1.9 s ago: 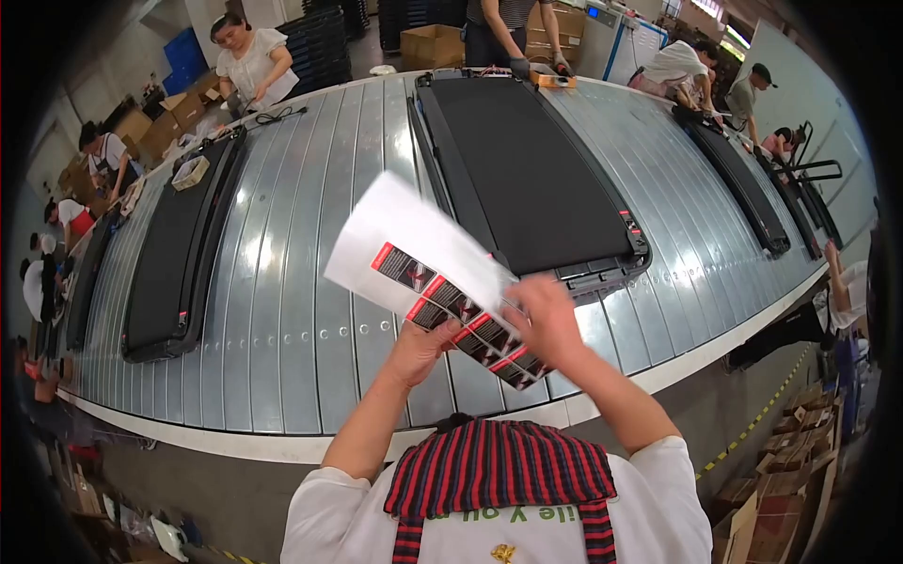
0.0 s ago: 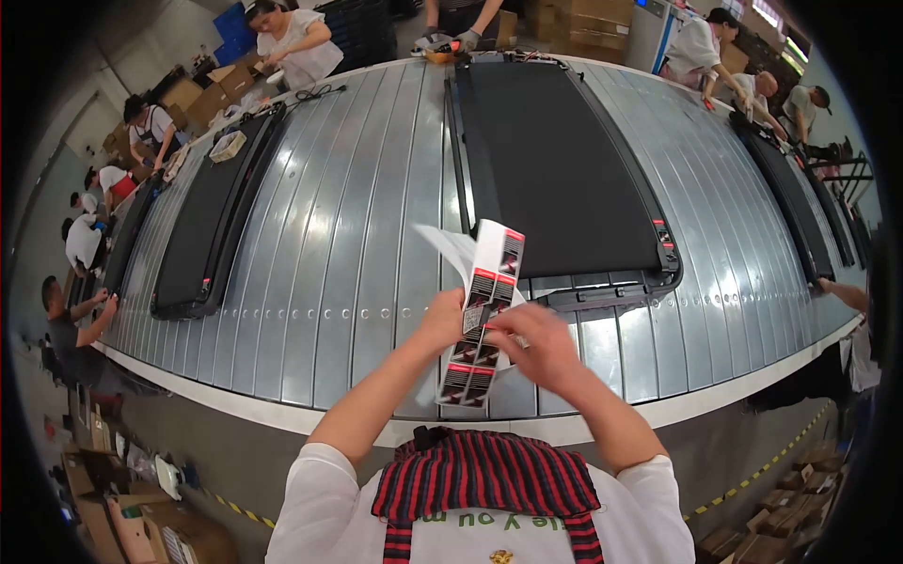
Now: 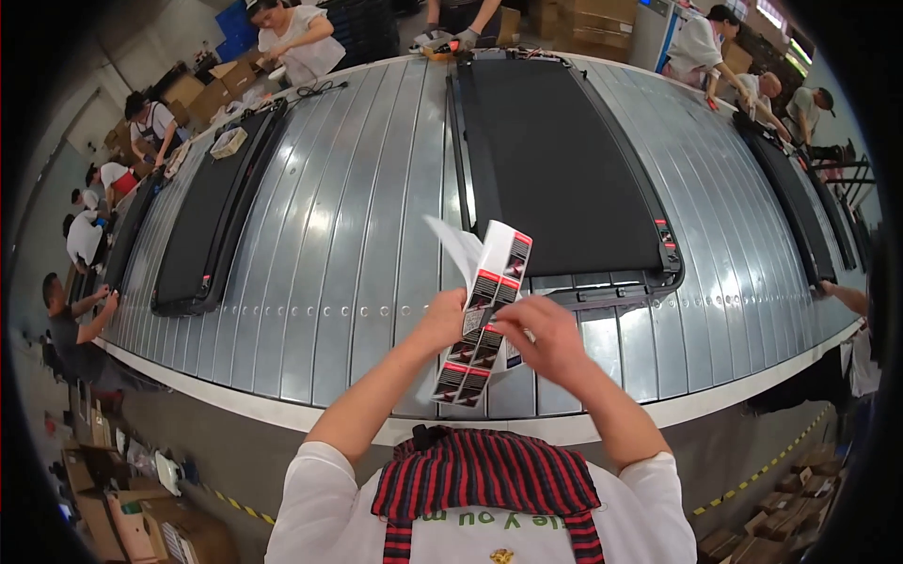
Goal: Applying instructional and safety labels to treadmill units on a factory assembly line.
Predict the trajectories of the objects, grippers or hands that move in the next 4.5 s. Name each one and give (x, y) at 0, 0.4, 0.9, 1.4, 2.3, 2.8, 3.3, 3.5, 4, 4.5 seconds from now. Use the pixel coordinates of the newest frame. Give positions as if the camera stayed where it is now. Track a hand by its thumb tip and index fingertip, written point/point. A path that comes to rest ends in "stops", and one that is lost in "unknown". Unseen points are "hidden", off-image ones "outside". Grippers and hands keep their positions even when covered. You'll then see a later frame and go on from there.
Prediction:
bunch of white label sheets: (477, 310) (472, 307) (440, 357) (462, 318) (476, 306) (477, 308) (479, 313) (475, 314) (348, 283) (265, 360)
white and blue QR code label: (473, 323) (484, 270) (492, 234) stops
left hand: (488, 309)/(483, 304) (470, 325)/(468, 317) (409, 339)/(409, 338) (445, 298)/(449, 297) (464, 281)/(464, 279) (467, 279)/(470, 276) (473, 279)/(473, 280) (468, 282)/(469, 283) (320, 310)/(327, 301) (273, 380)/(275, 365)
right hand: (496, 330)/(500, 320) (495, 316)/(491, 310) (504, 241)/(507, 246) (498, 243)/(501, 248) (499, 244)/(502, 248) (498, 245)/(500, 249) (497, 250)/(502, 253) (495, 255)/(500, 235) (465, 258)/(471, 238) (267, 357)/(264, 346)

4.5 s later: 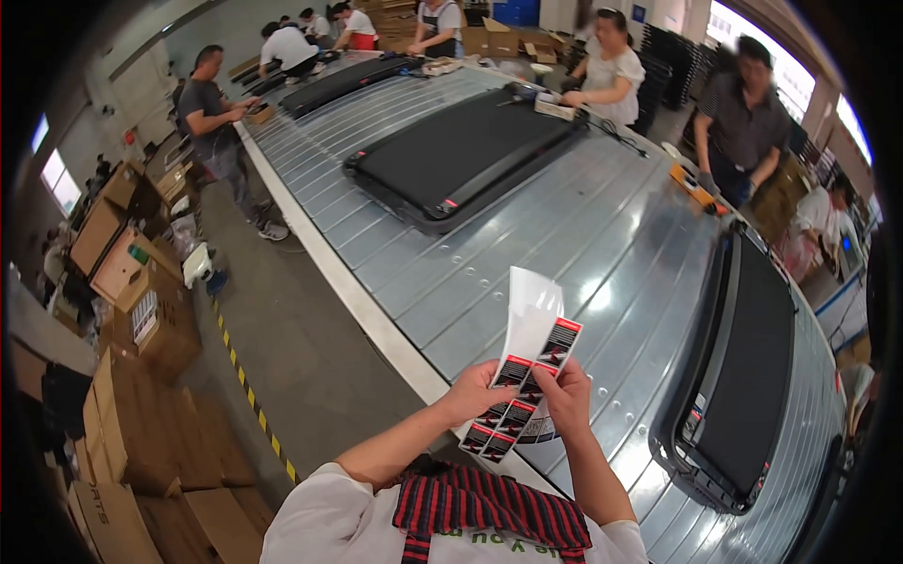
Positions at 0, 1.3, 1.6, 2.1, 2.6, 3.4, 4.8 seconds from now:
bunch of white label sheets: (525, 367) (318, 215) (362, 204) (395, 156) (407, 172) (381, 184) (401, 218)
red and black warning label: hidden hidden hidden hidden hidden (378, 166) (473, 216)
left hand: (516, 389)/(522, 374) (315, 193)/(330, 203) (361, 186)/(375, 197) (387, 150)/(404, 162) (403, 159)/(415, 172) (396, 174)/(404, 179) (431, 217)/(431, 215)
right hand: (539, 369)/(539, 356) (325, 211)/(333, 203) (373, 201)/(378, 199) (399, 168)/(407, 163) (416, 184)/(418, 184) (389, 167)/(389, 159) (481, 215)/(480, 219)

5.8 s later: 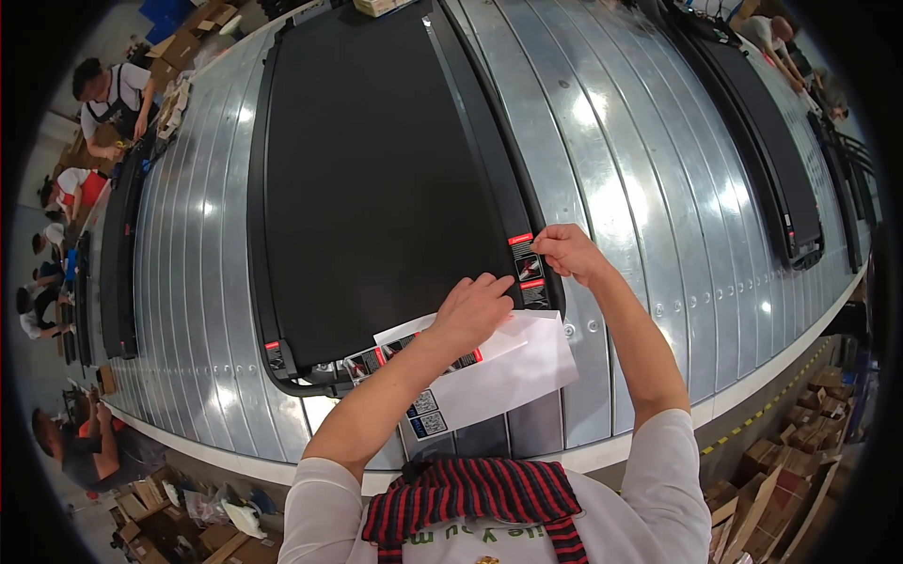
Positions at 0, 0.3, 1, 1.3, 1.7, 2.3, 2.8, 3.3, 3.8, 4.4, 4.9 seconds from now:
bunch of white label sheets: (473, 369) (473, 370) (472, 366) (473, 363) (473, 362) (473, 362) (475, 362) (471, 366) (346, 383) (268, 434) (267, 437)
left hand: (503, 320)/(497, 315) (503, 319)/(499, 312) (503, 319)/(498, 312) (504, 320)/(499, 312) (505, 320)/(499, 313) (498, 318)/(497, 313) (495, 316)/(496, 313) (499, 323)/(494, 315) (309, 374)/(322, 356) (222, 414)/(229, 394) (245, 436)/(245, 411)
right hand: (533, 246)/(537, 250) (535, 245)/(538, 249) (535, 246)/(539, 250) (537, 245)/(540, 251) (541, 249)/(539, 252) (538, 250)/(539, 254) (535, 249)/(540, 252) (517, 249)/(560, 205) (432, 375)/(427, 339) (300, 467)/(305, 448) (309, 468)/(313, 457)

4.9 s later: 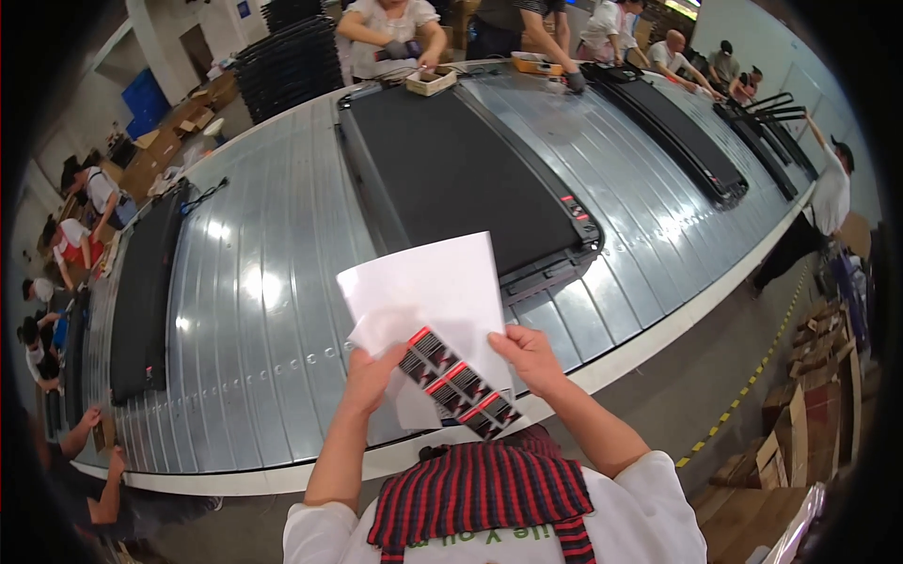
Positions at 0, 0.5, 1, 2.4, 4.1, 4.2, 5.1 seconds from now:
bunch of white label sheets: (433, 336) (492, 335) (552, 321) (377, 306) (340, 332) (340, 333) (306, 348)
left hand: (402, 346)/(396, 329) (464, 358)/(442, 334) (533, 341)/(510, 321) (399, 356)/(395, 341) (379, 380)/(383, 365) (380, 381)/(384, 366) (347, 397)/(353, 381)
right hand: (490, 339)/(482, 342) (539, 332)/(527, 340) (596, 311)/(582, 323) (436, 353)/(433, 345) (429, 386)/(421, 375) (430, 387)/(422, 376) (393, 407)/(390, 396)

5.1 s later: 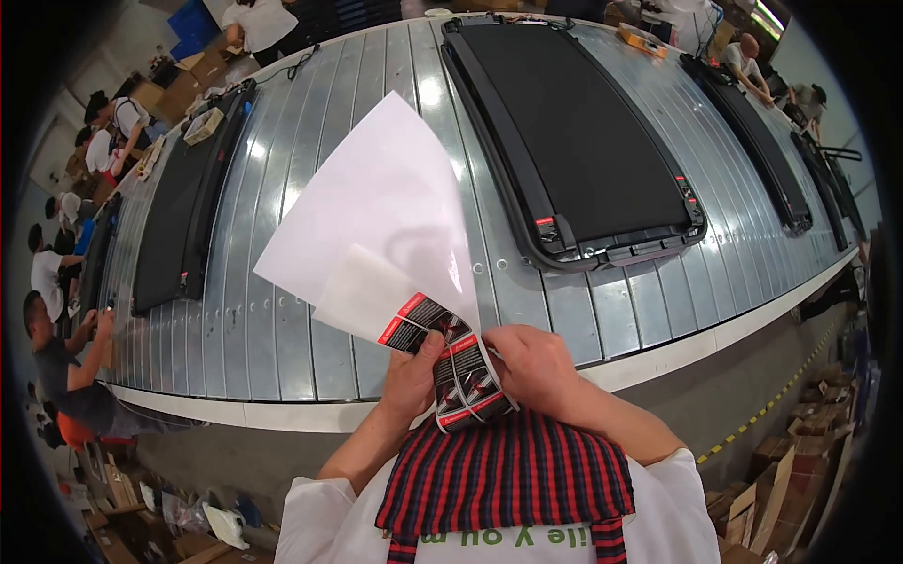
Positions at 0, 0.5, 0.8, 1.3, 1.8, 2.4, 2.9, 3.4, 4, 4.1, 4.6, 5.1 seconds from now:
bunch of white label sheets: (392, 264) (365, 294) (414, 262) (540, 263) (559, 232) (489, 374) (501, 311) (532, 282) (533, 275) (532, 276) (536, 273) (542, 271)
white and blue QR code label: hidden hidden (549, 289) (643, 262) (613, 279) (612, 202) (537, 198) (538, 197) (539, 197) (539, 197) (540, 196) (541, 187)
left hand: (436, 331)/(442, 313) (418, 353)/(423, 329) (426, 329)/(432, 325) (552, 301)/(551, 309) (559, 311)/(552, 303) (448, 380)/(444, 384) (489, 299)/(491, 298) (516, 271)/(519, 267) (523, 259)/(525, 255) (522, 261)/(524, 258) (524, 258)/(525, 258) (526, 250)/(526, 248)
right hand: (488, 352)/(490, 338) (472, 357)/(472, 351) (559, 291)/(556, 288) (612, 286)/(615, 281) (584, 297)/(570, 283) (625, 208)/(622, 207) (546, 207)/(548, 210) (545, 211)/(547, 216) unknown

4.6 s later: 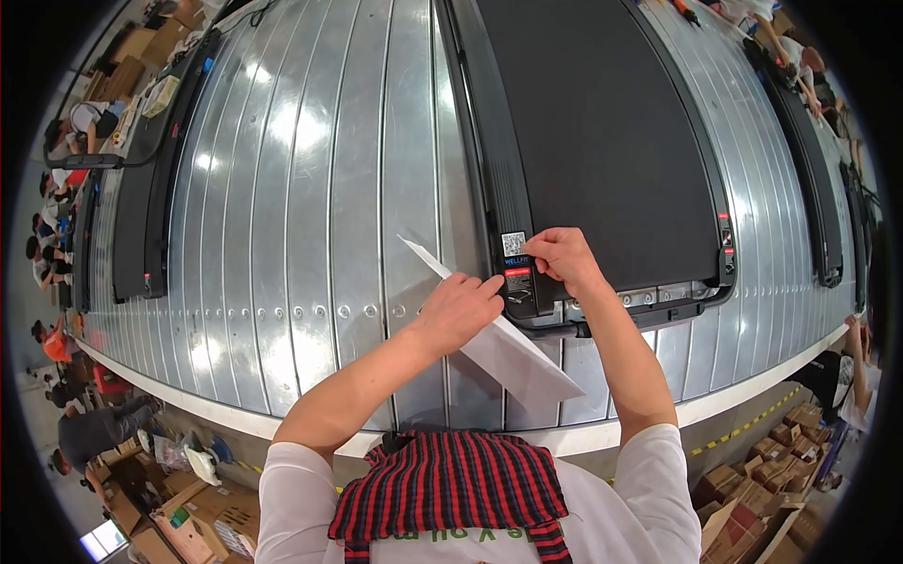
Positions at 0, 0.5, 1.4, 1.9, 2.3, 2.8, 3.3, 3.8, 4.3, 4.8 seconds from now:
bunch of white label sheets: (494, 334) (501, 335) (452, 429) (280, 391) (217, 444) (220, 452) (175, 432) (149, 393) (135, 342) (130, 303)
white and blue QR code label: (515, 248) (514, 245) (513, 288) (512, 319) (512, 319) (512, 319) (512, 319) hidden hidden hidden
left hand: (483, 312)/(485, 311) (488, 303)/(489, 299) (385, 441)/(392, 430) (275, 444)/(271, 425) (235, 480)/(229, 462) (242, 480)/(243, 468) (178, 459)/(185, 446) (156, 407)/(165, 403) (139, 350)/(149, 355) (135, 318)/(142, 314)
right hand: (528, 245)/(528, 250) (527, 244)/(528, 249) (477, 258)/(493, 230) (380, 409)/(360, 421) (290, 457)/(291, 441) (264, 469)/(252, 451) (207, 441)/(196, 430) (167, 404)/(164, 400) (144, 355)/(146, 352) (133, 326)/(137, 324)

